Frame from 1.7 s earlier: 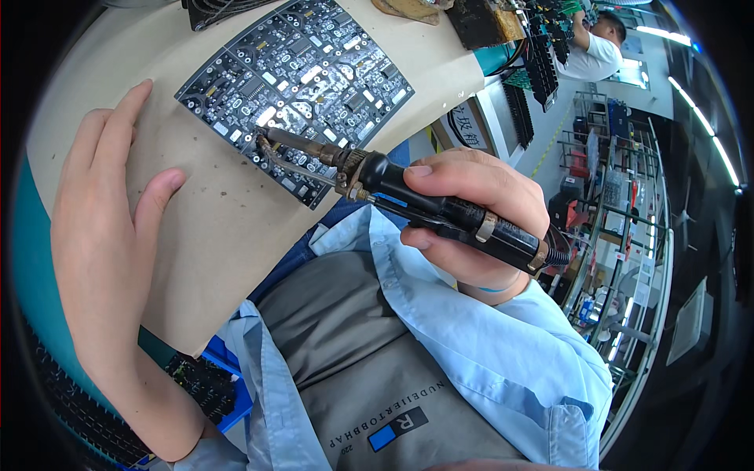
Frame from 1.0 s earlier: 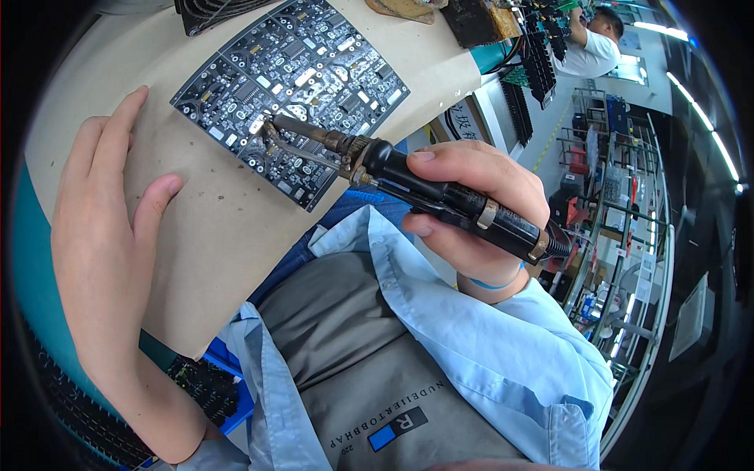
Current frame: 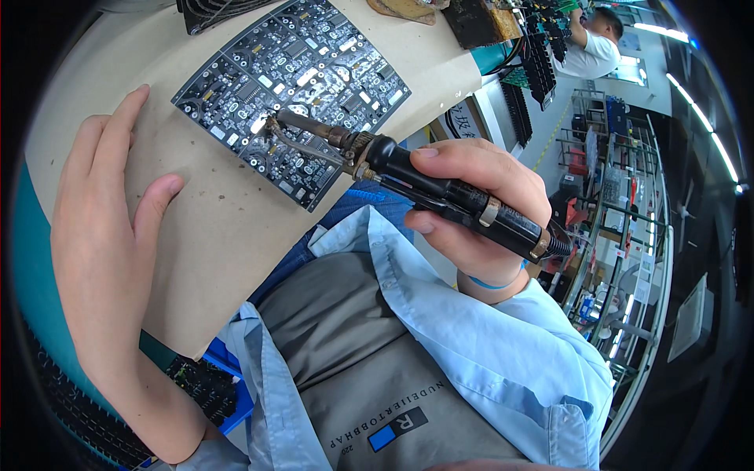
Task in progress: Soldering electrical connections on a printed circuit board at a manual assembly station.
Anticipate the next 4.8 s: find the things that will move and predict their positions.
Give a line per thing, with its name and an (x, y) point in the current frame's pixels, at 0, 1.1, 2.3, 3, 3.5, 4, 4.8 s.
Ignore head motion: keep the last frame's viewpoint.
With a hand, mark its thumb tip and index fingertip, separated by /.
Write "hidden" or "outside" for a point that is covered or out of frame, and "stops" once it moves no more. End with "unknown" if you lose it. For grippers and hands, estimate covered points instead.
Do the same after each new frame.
right hand: (400, 218)/(416, 156) (403, 216)/(417, 155) (403, 215)/(420, 155) (410, 209)/(432, 148) (403, 217)/(421, 157) (406, 216)/(424, 157) unknown

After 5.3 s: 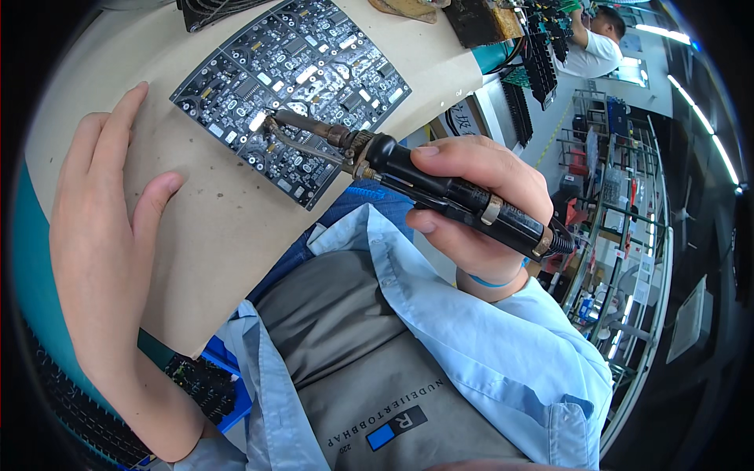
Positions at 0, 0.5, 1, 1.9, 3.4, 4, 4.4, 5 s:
black printed circuit board panel: (291, 97) (291, 97) (290, 97) (254, 93) stops
black soldering iron with solder feeder: (421, 180) (434, 174) (476, 161) (484, 181) hidden (473, 177) stops
left hand: (143, 178)/(140, 87) (144, 179)/(137, 86) (162, 111)/(153, 121) (139, 96)/(144, 111) (136, 124)/(140, 120) (137, 123)/(139, 118) unknown
right hand: (402, 212)/(419, 152) (412, 209)/(437, 148) (454, 196)/(485, 143) (461, 195)/(489, 158) unknown

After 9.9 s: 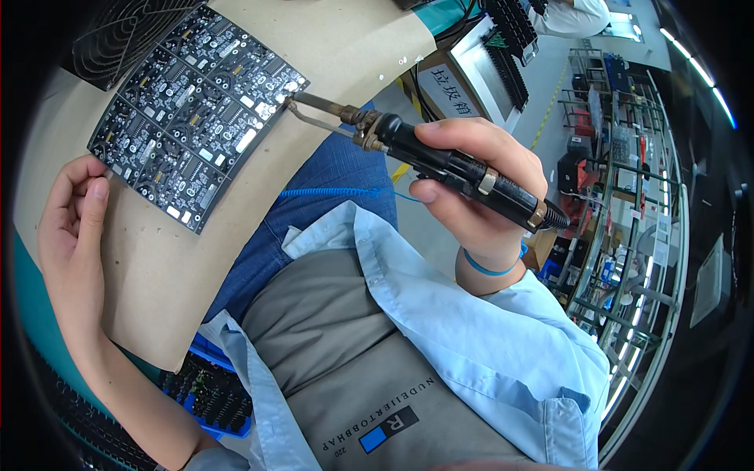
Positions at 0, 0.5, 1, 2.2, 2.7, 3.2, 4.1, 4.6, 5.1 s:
black printed circuit board panel: (198, 117) (198, 117) (199, 113) (203, 113) (207, 109) (207, 109) (222, 86) (198, 115) (203, 112)
black soldering iron with solder feeder: (426, 154) (442, 149) (408, 192) (400, 196) (404, 189) (407, 193) (424, 138) (406, 193) (395, 196)
left hand: (98, 177)/(98, 167) (102, 177)/(102, 167) (121, 176)/(104, 152) (122, 183)/(97, 133) (121, 183)/(92, 123) (122, 185)/(93, 122) (138, 164)/(91, 108) (120, 197)/(88, 133) (123, 189)/(94, 126)
right hand: (407, 185)/(424, 132) (414, 182)/(443, 125) (392, 219)/(402, 167) (387, 218)/(393, 168) (390, 216)/(398, 164) (395, 219)/(403, 167) (444, 178)/(461, 123) (388, 218)/(395, 163) (384, 223)/(386, 173)

